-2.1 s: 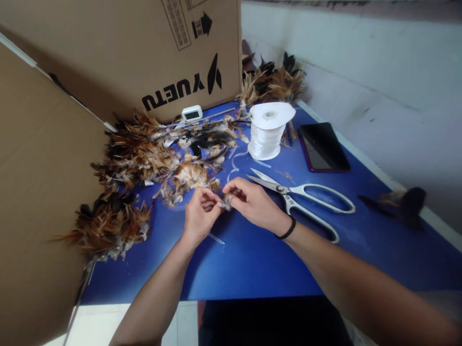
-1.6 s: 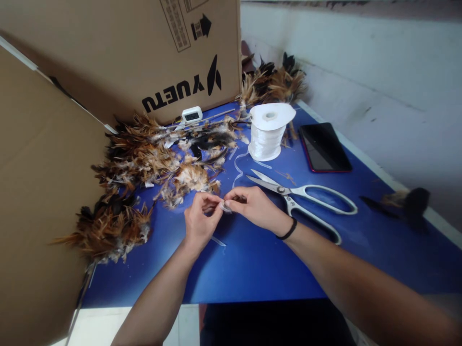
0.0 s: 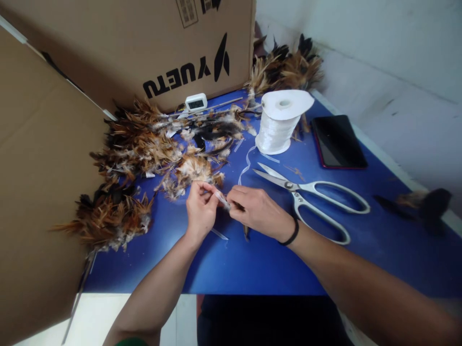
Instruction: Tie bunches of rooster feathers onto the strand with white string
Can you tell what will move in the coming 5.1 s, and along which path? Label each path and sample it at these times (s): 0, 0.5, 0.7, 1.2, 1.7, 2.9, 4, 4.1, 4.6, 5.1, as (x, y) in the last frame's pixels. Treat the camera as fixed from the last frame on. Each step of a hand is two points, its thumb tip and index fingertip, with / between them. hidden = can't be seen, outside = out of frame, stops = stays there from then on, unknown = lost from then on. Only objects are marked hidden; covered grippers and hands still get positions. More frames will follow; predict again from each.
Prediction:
small brown feather bunch: (230, 208) (227, 213) (226, 213) (225, 207) (218, 217) (204, 176) (191, 172) (191, 172) (192, 174) (199, 172)
large silver scissors: (302, 192) (302, 192) (302, 192) (302, 192) (302, 192) (302, 192) (267, 251) (256, 257) (243, 241) (241, 233)
white ribbon strand: (245, 169) (244, 171) (247, 170) (242, 167) (243, 166) (238, 171) (236, 165) stops
left hand: (222, 192)/(209, 190) (218, 193)/(207, 190) (218, 192)/(208, 189) (222, 194)/(217, 186) (228, 201)/(219, 191) (214, 187)/(210, 189) (199, 183)/(196, 185) (198, 184)/(195, 188) (203, 186)/(200, 190) (206, 186)/(205, 188)
right hand: (235, 204)/(234, 211) (231, 208)/(229, 216) (232, 205)/(228, 210) (241, 193)/(230, 187) (229, 206)/(218, 208) (257, 191)/(250, 186) (271, 262)/(253, 242) (258, 262)/(242, 251) (244, 238)/(230, 237) (237, 225)/(229, 232)

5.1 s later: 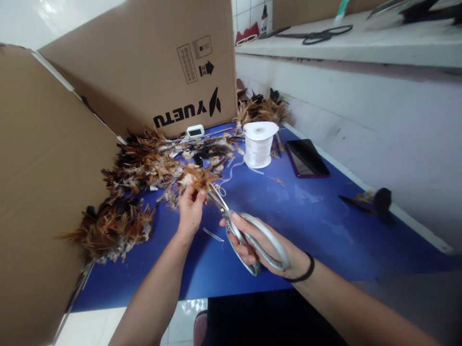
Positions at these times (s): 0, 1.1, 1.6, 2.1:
small brown feather bunch: (199, 179) (195, 180) (195, 179) (182, 176)
large silver scissors: (234, 223) (242, 221) (269, 210) (267, 210)
white ribbon strand: (230, 176) (240, 186) stops
left hand: (205, 189)/(204, 193) (205, 189)/(201, 193) (203, 188)/(197, 185) (188, 187)/(183, 186)
right hand: (230, 213)/(225, 225) (238, 217)/(234, 227) (275, 219)/(266, 200) (273, 220)/(267, 204)

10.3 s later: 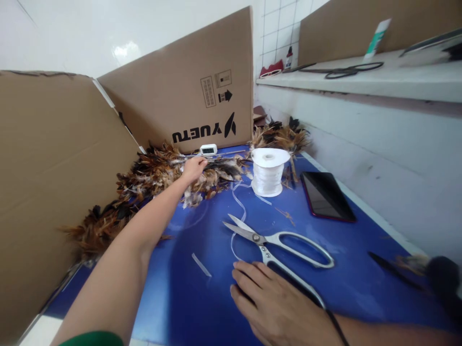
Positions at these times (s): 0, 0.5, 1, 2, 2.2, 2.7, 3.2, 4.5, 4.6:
bunch of long dark feathers: hidden hidden (230, 173) (198, 189) (199, 204) (211, 217) (214, 194) (184, 177) (181, 179)
left hand: (206, 163)/(208, 163) (224, 167)/(227, 165) (225, 175)/(229, 173) (202, 184)/(197, 186) (200, 196)/(195, 198) (200, 201)/(199, 202) (210, 206)/(216, 214) (191, 198)/(195, 200) (189, 197)/(193, 200)
right hand: (241, 311)/(233, 291) (238, 304)/(232, 290) (239, 307)/(232, 299) (249, 315)/(238, 304) (245, 255)/(234, 240) (226, 229)/(225, 236) (218, 212)/(223, 215) (218, 164)/(221, 168) (217, 162)/(219, 166)

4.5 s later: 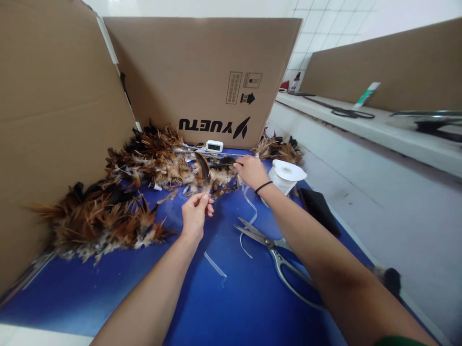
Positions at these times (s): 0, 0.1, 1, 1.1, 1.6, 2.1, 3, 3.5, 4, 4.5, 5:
bunch of long dark feathers: (204, 170) (201, 171) (219, 175) (220, 176) (225, 181) (233, 186) (200, 168) (194, 167) (214, 176) (203, 170) (209, 172)
single black feather: hidden hidden hidden hidden hidden hidden hidden (217, 163) (230, 187) (234, 191) (241, 194)
left hand: (210, 194)/(210, 196) (209, 193)/(209, 196) (223, 201)/(218, 204) (224, 202)/(220, 206) (228, 204)/(226, 209) (230, 207)/(229, 212) (202, 193)/(203, 195) (198, 191)/(199, 194) (209, 195)/(210, 196) (205, 191)/(204, 196) (206, 191)/(205, 193)
right hand: (236, 164)/(235, 168) (239, 162)/(238, 167) (245, 194)/(245, 200) (238, 199)/(236, 197) (227, 199)/(232, 206) (229, 197)/(228, 197) (216, 167)/(214, 167) (224, 164)/(226, 169) (221, 189)/(232, 196) (234, 190)/(241, 197) (243, 198)/(236, 187)

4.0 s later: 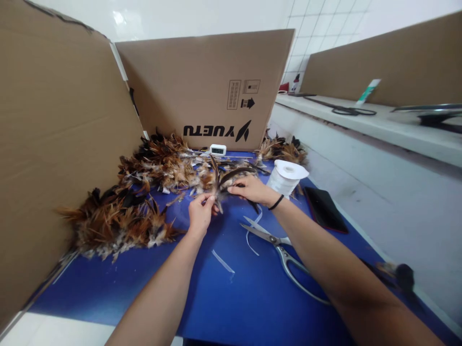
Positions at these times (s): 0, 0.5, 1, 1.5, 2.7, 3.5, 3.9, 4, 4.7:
bunch of long dark feathers: (219, 178) (208, 173) (214, 175) (235, 186) (233, 177) (236, 181) (237, 185) (237, 186) (232, 184)
single black feather: (235, 187) (239, 191) (245, 194) (261, 199) hidden hidden hidden hidden hidden
left hand: (215, 196)/(216, 197) (210, 192)/(210, 197) (212, 193)/(211, 195) (228, 200)/(226, 204) (228, 202)/(227, 205) (229, 205)/(229, 208) (230, 203)/(228, 207) (230, 202)/(228, 206) (225, 200)/(225, 203)
right hand: (226, 190)/(236, 196) (239, 191)/(245, 197) (248, 198)/(241, 188) (246, 189)/(241, 179) (237, 207)/(236, 211) (243, 197)/(244, 199) (241, 199)/(243, 202) (240, 200)/(242, 203) (239, 188)/(237, 188)

